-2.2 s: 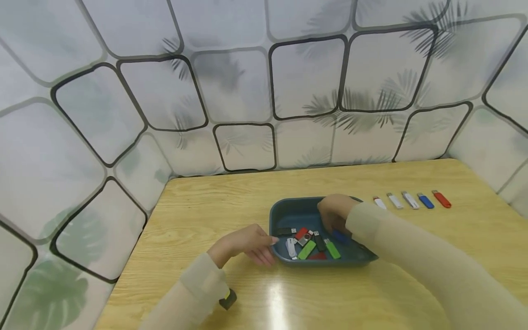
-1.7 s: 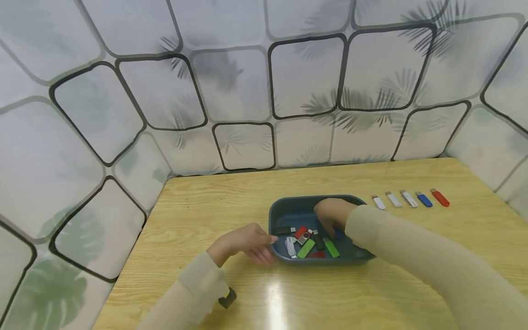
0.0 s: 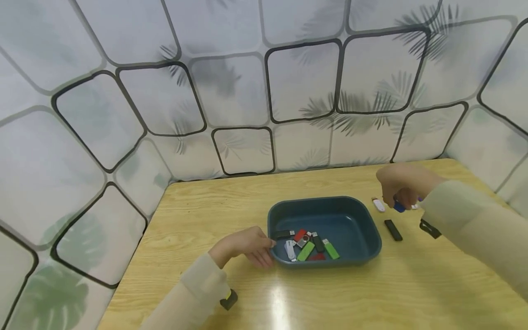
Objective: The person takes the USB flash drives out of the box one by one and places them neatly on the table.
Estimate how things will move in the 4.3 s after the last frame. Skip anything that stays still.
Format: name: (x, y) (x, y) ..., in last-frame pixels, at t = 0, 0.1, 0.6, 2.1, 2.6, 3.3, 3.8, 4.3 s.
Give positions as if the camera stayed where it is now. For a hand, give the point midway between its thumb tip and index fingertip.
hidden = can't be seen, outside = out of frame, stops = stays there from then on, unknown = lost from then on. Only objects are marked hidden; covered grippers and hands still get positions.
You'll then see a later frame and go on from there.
blue USB flash drive: (398, 206) (408, 207) (422, 216) (408, 228) (408, 228) (408, 228) hidden hidden
right hand: (392, 204) (399, 205) (413, 211) (411, 212) (399, 206) (368, 209) (340, 219) (323, 230)

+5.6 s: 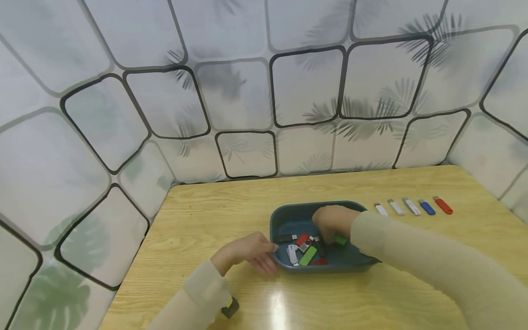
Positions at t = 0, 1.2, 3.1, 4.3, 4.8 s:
green USB flash drive: (341, 239) (366, 217) hidden (429, 231) (429, 231)
right hand: (329, 232) (357, 212) unknown

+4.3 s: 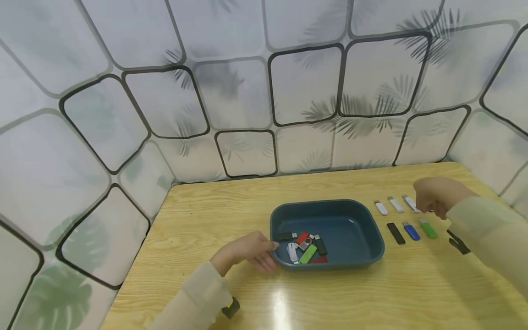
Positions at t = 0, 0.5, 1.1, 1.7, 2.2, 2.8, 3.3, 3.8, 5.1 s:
black USB flash drive: (321, 247) (321, 247) (321, 247) (321, 247) (321, 247) hidden hidden (331, 233) (392, 211)
right hand: (419, 199) (393, 206) (360, 210) (330, 221) (318, 227) (314, 235) (319, 236) (321, 229) (385, 207)

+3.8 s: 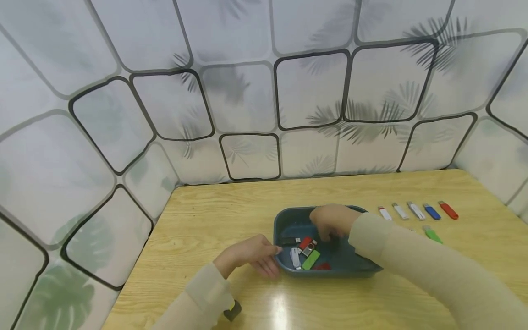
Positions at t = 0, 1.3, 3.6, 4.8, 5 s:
black USB flash drive: (334, 238) (396, 217) hidden (444, 230) (444, 230)
right hand: (325, 234) (389, 213) unknown

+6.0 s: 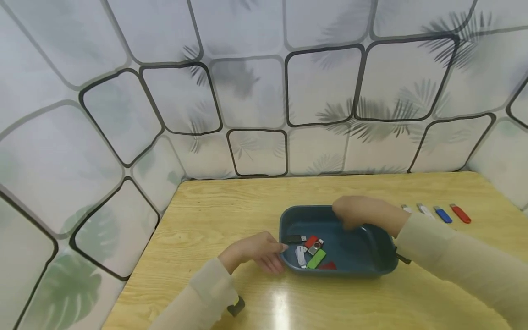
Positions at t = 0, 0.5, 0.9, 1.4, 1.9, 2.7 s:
dark red USB flash drive: (328, 266) (328, 266) (322, 263) hidden hidden (337, 223)
right hand: (347, 224) (330, 250) (327, 265) (323, 257) (317, 252) (344, 222)

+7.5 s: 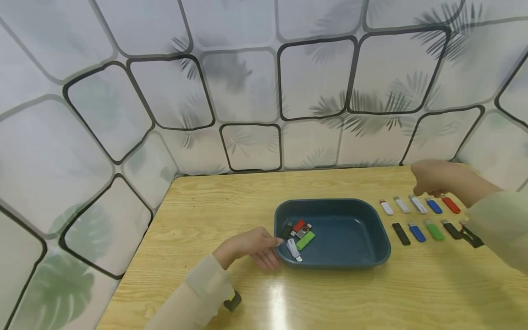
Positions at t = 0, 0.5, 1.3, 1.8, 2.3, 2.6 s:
right hand: (416, 192) (360, 193) (309, 222) (297, 245) (295, 252) (296, 247)

